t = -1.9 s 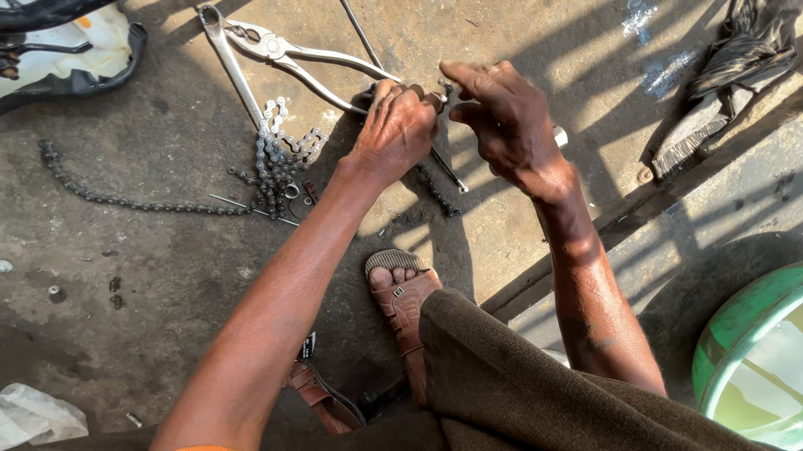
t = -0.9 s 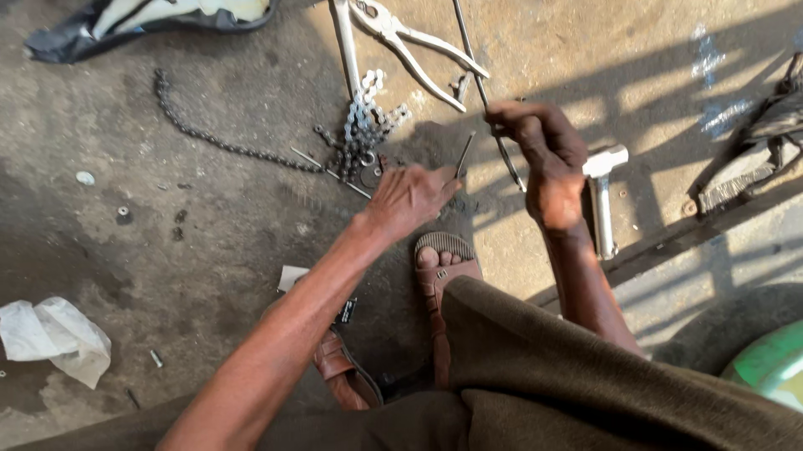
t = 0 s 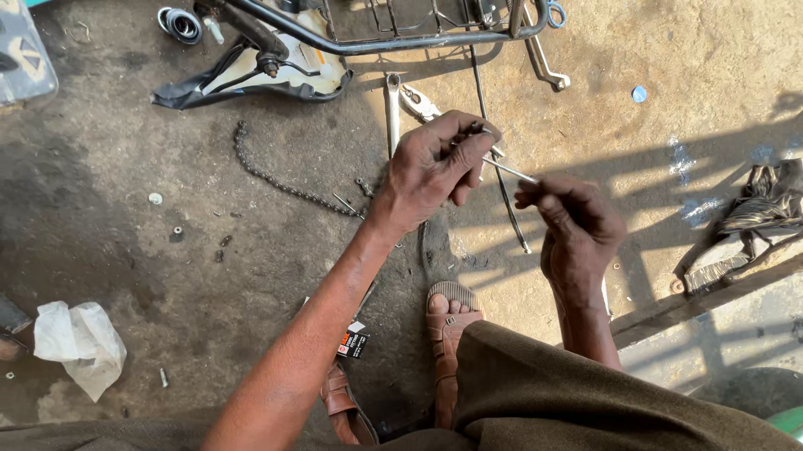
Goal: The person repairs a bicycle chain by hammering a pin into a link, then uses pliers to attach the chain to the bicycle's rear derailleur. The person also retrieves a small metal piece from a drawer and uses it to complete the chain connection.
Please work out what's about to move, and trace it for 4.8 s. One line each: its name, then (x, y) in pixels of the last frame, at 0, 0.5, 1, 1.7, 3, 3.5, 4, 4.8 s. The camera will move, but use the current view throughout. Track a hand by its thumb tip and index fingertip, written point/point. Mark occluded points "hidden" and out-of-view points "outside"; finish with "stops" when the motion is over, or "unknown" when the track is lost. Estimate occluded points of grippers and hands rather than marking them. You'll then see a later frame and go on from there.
metal pliers: (422, 108) (422, 108) (498, 175) (525, 230) (504, 253) (491, 214) (494, 191) (465, 214)
short dark bicycle chain piece: (474, 130) (429, 138) (433, 128) hidden hidden hidden hidden hidden
thin metal rod: (504, 168) (486, 120) (495, 112) (471, 131) (458, 164) (444, 128) (440, 113) (429, 141)
left hand: (483, 146)/(493, 138) (419, 90)/(456, 102) (431, 69)/(468, 85) (441, 61)/(459, 93) (475, 92)/(447, 129) (457, 61)/(422, 87) (445, 48)/(419, 77) (436, 84)/(411, 101)
right hand: (558, 195)/(554, 180) (445, 172)/(431, 153) (497, 223)/(496, 214) (549, 312)/(520, 256) (531, 317)/(518, 301) (518, 278)/(511, 273) (512, 249)/(510, 255) (473, 261)/(478, 260)

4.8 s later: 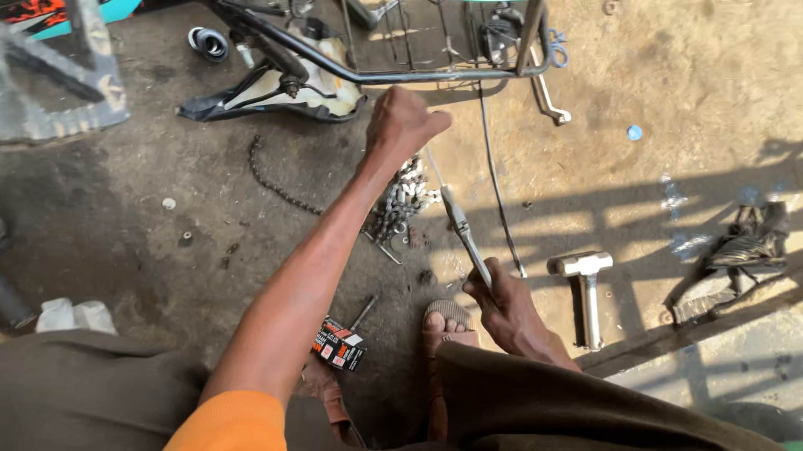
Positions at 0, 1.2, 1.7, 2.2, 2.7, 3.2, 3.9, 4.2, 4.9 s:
metal pliers: (465, 238) (460, 220) (465, 215) (487, 232) (524, 254) (510, 250) (497, 260) (499, 253) (499, 251)
short dark bicycle chain piece: hidden hidden hidden (439, 158) (459, 144) (459, 131) (451, 137) (462, 140) (471, 150)
thin metal rod: (435, 167) (455, 141) (446, 140) (458, 171) (501, 167) (485, 165) (467, 174) (473, 175) (476, 184)
left hand: (445, 114)/(421, 129) (468, 64)/(447, 95) (454, 84)/(431, 109) (457, 129)/(441, 140) (469, 108)/(495, 117) (463, 151)/(471, 93) (444, 156)/(454, 145) (452, 157)/(467, 143) (452, 173)/(468, 148)
right hand: (471, 283)/(476, 283) (467, 281)/(470, 284) (477, 274)/(483, 273) (481, 288)/(491, 296) (528, 305)/(519, 319) (517, 311)/(500, 323) (490, 316)/(477, 316) (488, 307)/(475, 302) (487, 307)/(476, 300)

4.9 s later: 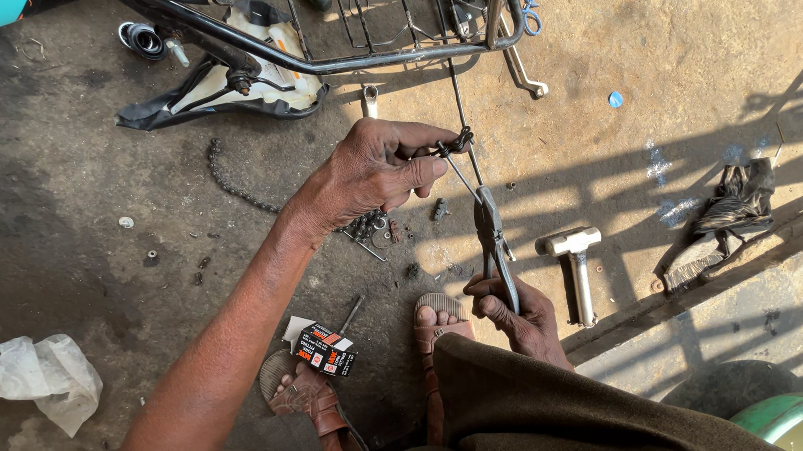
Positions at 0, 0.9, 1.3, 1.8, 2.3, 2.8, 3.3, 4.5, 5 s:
metal pliers: (492, 241) (490, 242) (497, 257) (498, 267) (497, 275) (487, 285) (481, 267) (488, 229) (513, 202)
short dark bicycle chain piece: (454, 142) (443, 155) (435, 134) (443, 131) (440, 131) (436, 139) hidden hidden hidden
thin metal rod: (462, 175) (460, 181) (456, 183) (464, 184) (460, 186) (448, 195) (451, 180) (431, 158) (440, 139)
left hand: (437, 169)/(451, 139) (439, 172)/(443, 153) (433, 146)/(433, 150) (445, 142)/(442, 146) (443, 146)/(439, 146) (440, 150)/(435, 154) (453, 123)/(425, 137) (414, 109)/(386, 122) (422, 89)/(383, 105)
right hand: (485, 302)/(472, 293) (484, 300)/(471, 299) (498, 317)/(471, 301) (513, 330)/(478, 322) (516, 341)/(486, 339) (515, 354)/(486, 357) (494, 335)/(468, 309) (504, 288)/(488, 289) (535, 260)/(522, 236)

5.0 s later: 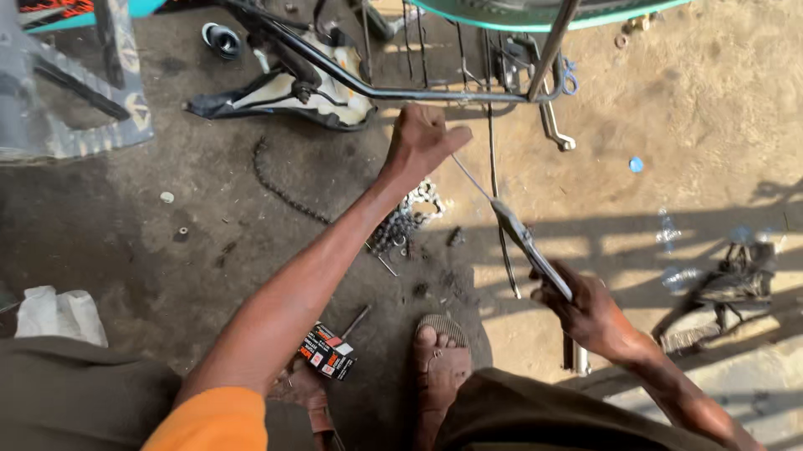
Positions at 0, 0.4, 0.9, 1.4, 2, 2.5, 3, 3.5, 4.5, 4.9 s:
metal pliers: (528, 247) (563, 247) (517, 250) (526, 249) (504, 243) (482, 249) (498, 249) (654, 185) (461, 261) (462, 278)
short dark bicycle chain piece: hidden (451, 166) (450, 150) (494, 209) (451, 209) (446, 188) (445, 180) (466, 229) (274, 185) (313, 201)
thin metal rod: (472, 178) (493, 181) (499, 182) (497, 199) (495, 216) (474, 219) (484, 213) (567, 165) (377, 210) (393, 224)
left hand: (464, 131)/(426, 139) (473, 141)/(460, 164) (474, 138)/(447, 174) (517, 184)/(489, 209) (466, 203)/(453, 226) (471, 198)/(455, 216) (479, 185)/(461, 203) (488, 152)/(492, 221) (270, 252)/(282, 166) (300, 264)/(331, 202)
right hand: (540, 305)/(532, 280) (569, 298)/(568, 272) (492, 298)/(483, 282) (525, 303)/(505, 264) (488, 285)/(494, 274) (486, 288)/(482, 271) (481, 328)/(475, 289) (618, 322)/(618, 265) (382, 390)/(402, 314) (393, 406)/(407, 317)

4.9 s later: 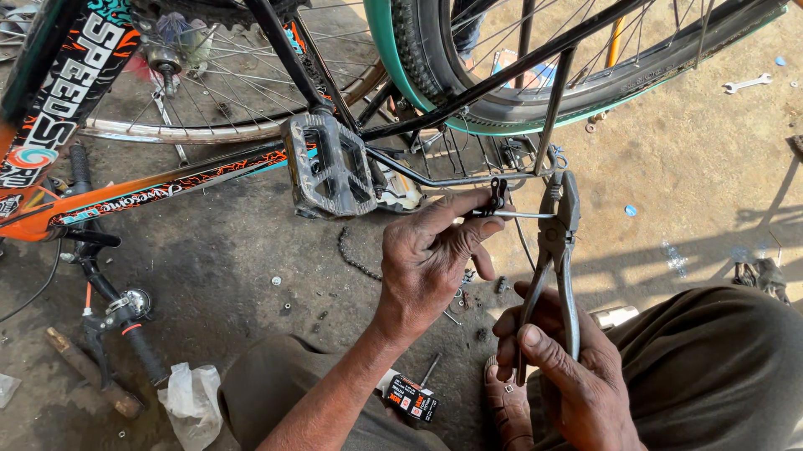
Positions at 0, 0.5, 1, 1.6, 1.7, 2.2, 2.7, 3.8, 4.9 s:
metal pliers: (556, 251) (561, 316) (581, 363) (565, 376) (557, 382) (566, 383) (563, 381) (542, 352) (499, 300)
short dark bicycle chain piece: (492, 200) (478, 197) (487, 195) (493, 210) (492, 226) hidden hidden hidden hidden
thin metal rod: (519, 215) (513, 234) (509, 244) (506, 264) (500, 275) (506, 280) (505, 281) (489, 283) (447, 238)
left hand: (491, 229)/(496, 202) (474, 211)/(485, 198) (473, 211)/(488, 209) (479, 220)/(491, 228) (481, 225)/(484, 241) (500, 227)/(486, 259) (501, 224)/(484, 254) (477, 237)/(450, 258) (445, 204)/(426, 217)
right hand: (535, 331)/(521, 292) (597, 392)/(548, 383) (631, 438)/(569, 411) (613, 443)/outside (613, 444)/outside outside outside (582, 408)/(551, 418) (529, 351)/(508, 364)

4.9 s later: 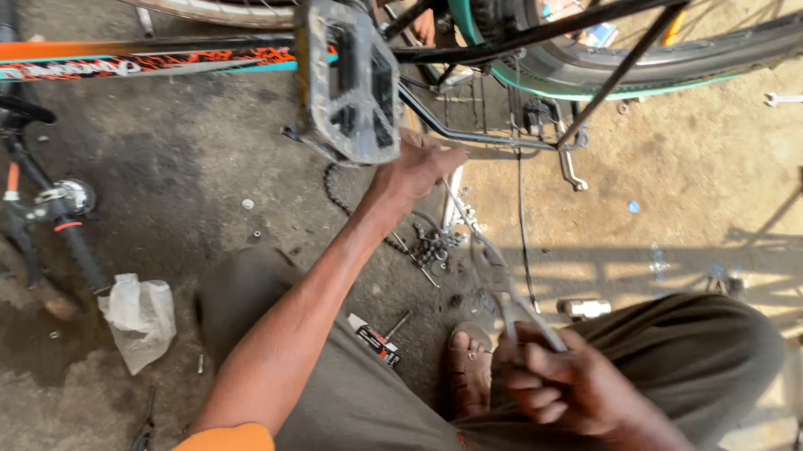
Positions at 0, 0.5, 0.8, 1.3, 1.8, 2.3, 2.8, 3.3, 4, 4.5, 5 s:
metal pliers: (502, 288) (471, 282) (591, 304) (735, 277) (568, 295) (574, 295) (628, 293) (602, 302) (644, 314) (573, 299) (719, 296)
short dark bicycle chain piece: hidden hidden (481, 194) (576, 183) (466, 215) (476, 242) (482, 253) (505, 233) (514, 223) (509, 203) (513, 218)
thin metal rod: (459, 207) (446, 193) (539, 217) (599, 231) (532, 255) (526, 250) (556, 274) hidden hidden hidden hidden
left hand: (464, 165)/(440, 176) (470, 141)/(454, 160) (483, 170)/(493, 190) (568, 210)/(578, 201) (537, 263)/(531, 255) (529, 258)/(526, 247) (561, 282)/(560, 272) (563, 277)/(566, 272) (559, 269)/(552, 276) (540, 252)/(539, 260) (552, 258)/(546, 260)
right hand: (525, 351)/(494, 355) (475, 340)/(458, 342) (625, 364)/(592, 366) (760, 337)/(752, 321) (563, 318)/(577, 295) (563, 321)/(575, 304) (631, 332)/(634, 318) (641, 349)/(657, 331) (654, 359)/(666, 345) (616, 341)/(638, 338) (668, 338)/(698, 327)

